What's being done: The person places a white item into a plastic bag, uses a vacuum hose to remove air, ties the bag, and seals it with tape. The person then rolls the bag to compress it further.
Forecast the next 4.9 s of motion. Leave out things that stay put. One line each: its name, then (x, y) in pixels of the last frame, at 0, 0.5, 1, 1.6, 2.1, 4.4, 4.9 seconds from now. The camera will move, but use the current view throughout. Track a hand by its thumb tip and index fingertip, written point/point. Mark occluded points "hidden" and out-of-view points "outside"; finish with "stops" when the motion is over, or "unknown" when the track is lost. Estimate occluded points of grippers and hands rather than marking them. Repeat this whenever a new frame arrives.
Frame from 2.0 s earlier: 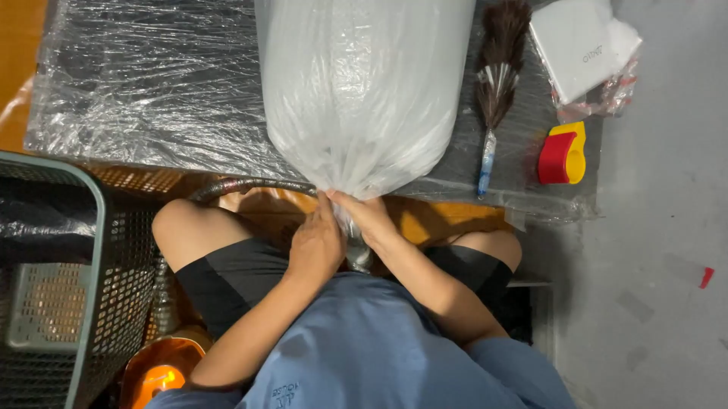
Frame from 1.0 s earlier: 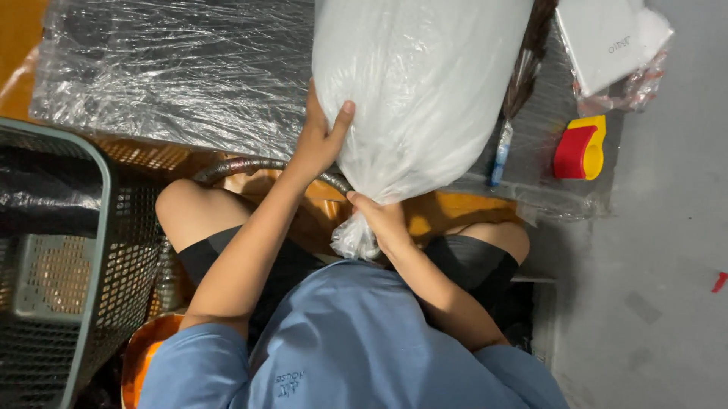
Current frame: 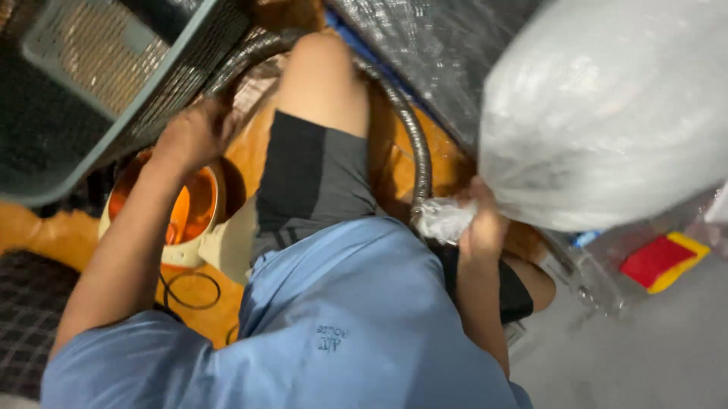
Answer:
clear plastic bag with white item inside: (609, 119) (569, 125) (571, 117) (590, 114) (604, 124) (580, 138) (606, 137)
ribbed gray vacuum hose: (381, 80) (382, 99) (384, 100) (386, 97) (421, 97) (401, 85) hidden
left hand: (233, 118)/(225, 118) (170, 245)/(163, 242) (177, 251)/(159, 243) (178, 251)/(171, 241) (444, 82)/(431, 53) unknown
right hand: (476, 180)/(475, 191) (489, 176)/(486, 193) (487, 174)/(482, 194) (484, 177)/(488, 182) (472, 190)/(476, 201) (452, 205)/(456, 198) (455, 204)/(462, 185)

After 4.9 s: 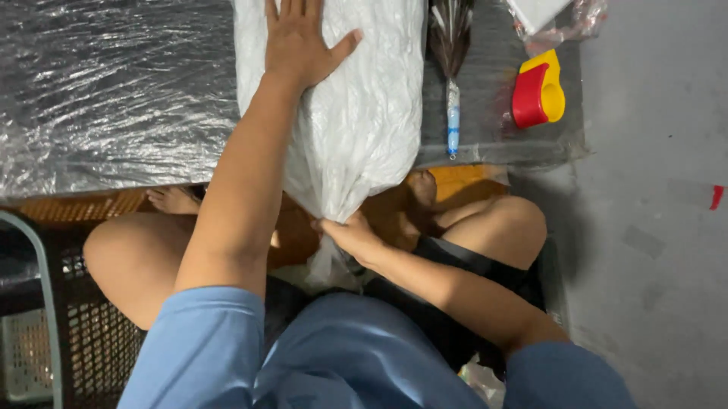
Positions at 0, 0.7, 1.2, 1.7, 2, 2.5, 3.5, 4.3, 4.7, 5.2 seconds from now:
clear plastic bag with white item inside: (341, 85) (326, 35) (327, 35) (327, 40) (324, 31) (324, 31) (325, 36) stops
left hand: (360, 28)/outside (367, 99)/(332, 38) (352, 84)/(309, 36) (363, 74)/(318, 16) (372, 79)/(332, 16) (373, 82)/(334, 20) unknown
right hand: (316, 223)/(318, 203) (315, 223)/(321, 228) stops

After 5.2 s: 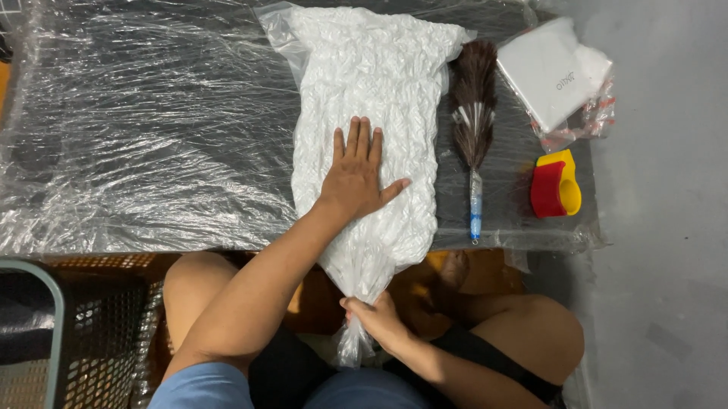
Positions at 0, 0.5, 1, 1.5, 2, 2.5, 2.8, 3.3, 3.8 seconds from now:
left hand: (410, 182)/(379, 130) (409, 182)/(380, 130) (410, 182)/(379, 130) (409, 183)/(380, 131) (409, 182)/(380, 132) (409, 183)/(379, 132) (409, 182)/(379, 132) (409, 182)/(379, 133) (395, 171)/(377, 138)

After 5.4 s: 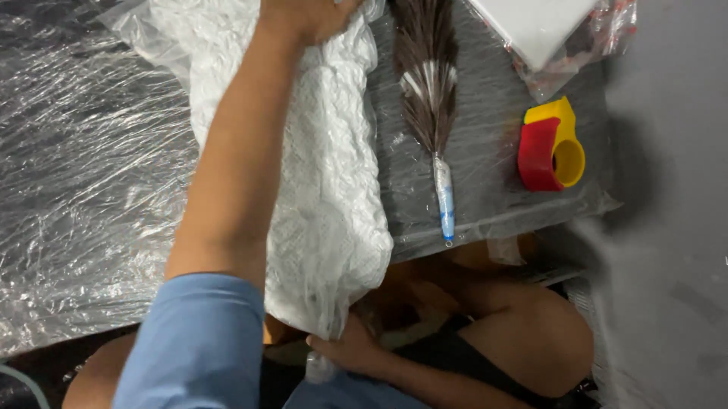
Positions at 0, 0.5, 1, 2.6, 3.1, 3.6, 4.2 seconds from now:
clear plastic bag with white item inside: (309, 142) (310, 146) (297, 144) (279, 172) (291, 216) (298, 214) (294, 201)
right hand: (308, 336)/(315, 303) (312, 337)/(317, 316) (314, 343)/(321, 343) (319, 330)/(323, 294) (317, 332)/(319, 313) (317, 333)/(320, 318) (316, 334)/(321, 325)

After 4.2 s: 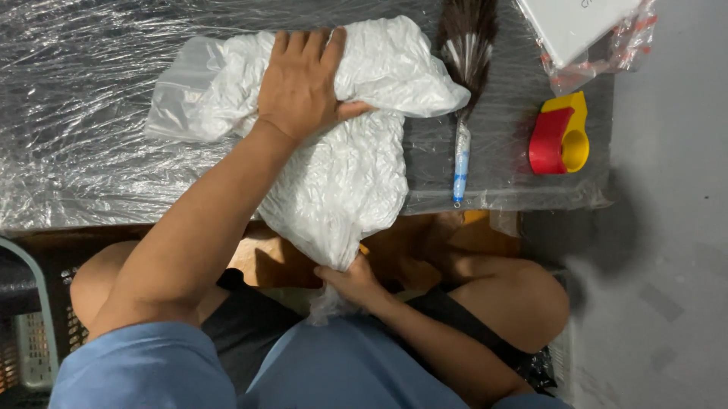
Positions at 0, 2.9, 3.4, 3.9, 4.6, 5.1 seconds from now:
clear plastic bag with white item inside: (330, 134) (322, 114) (322, 104) (340, 108) (332, 105) (326, 106)
right hand: (319, 271)/(324, 265) (318, 259)/(329, 267) (319, 258)/(331, 253) (320, 268)/(330, 250) (318, 266)/(329, 236) (320, 266)/(327, 256)

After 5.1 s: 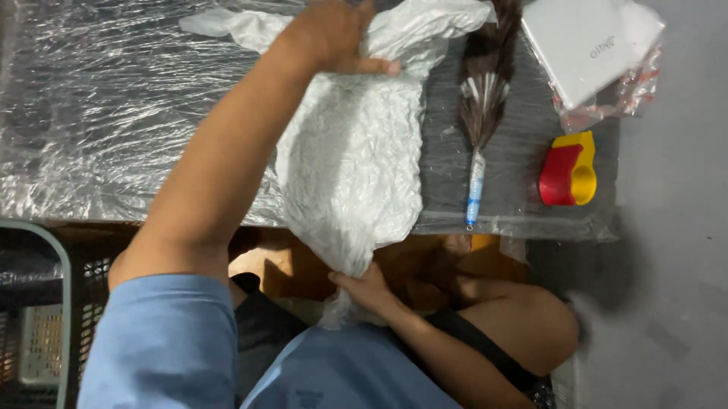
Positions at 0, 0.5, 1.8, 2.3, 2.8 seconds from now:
clear plastic bag with white item inside: (353, 125) (354, 137) (341, 140) (341, 138) (344, 147)
left hand: (400, 75)/(365, 18) (433, 35)/(401, 28) unknown

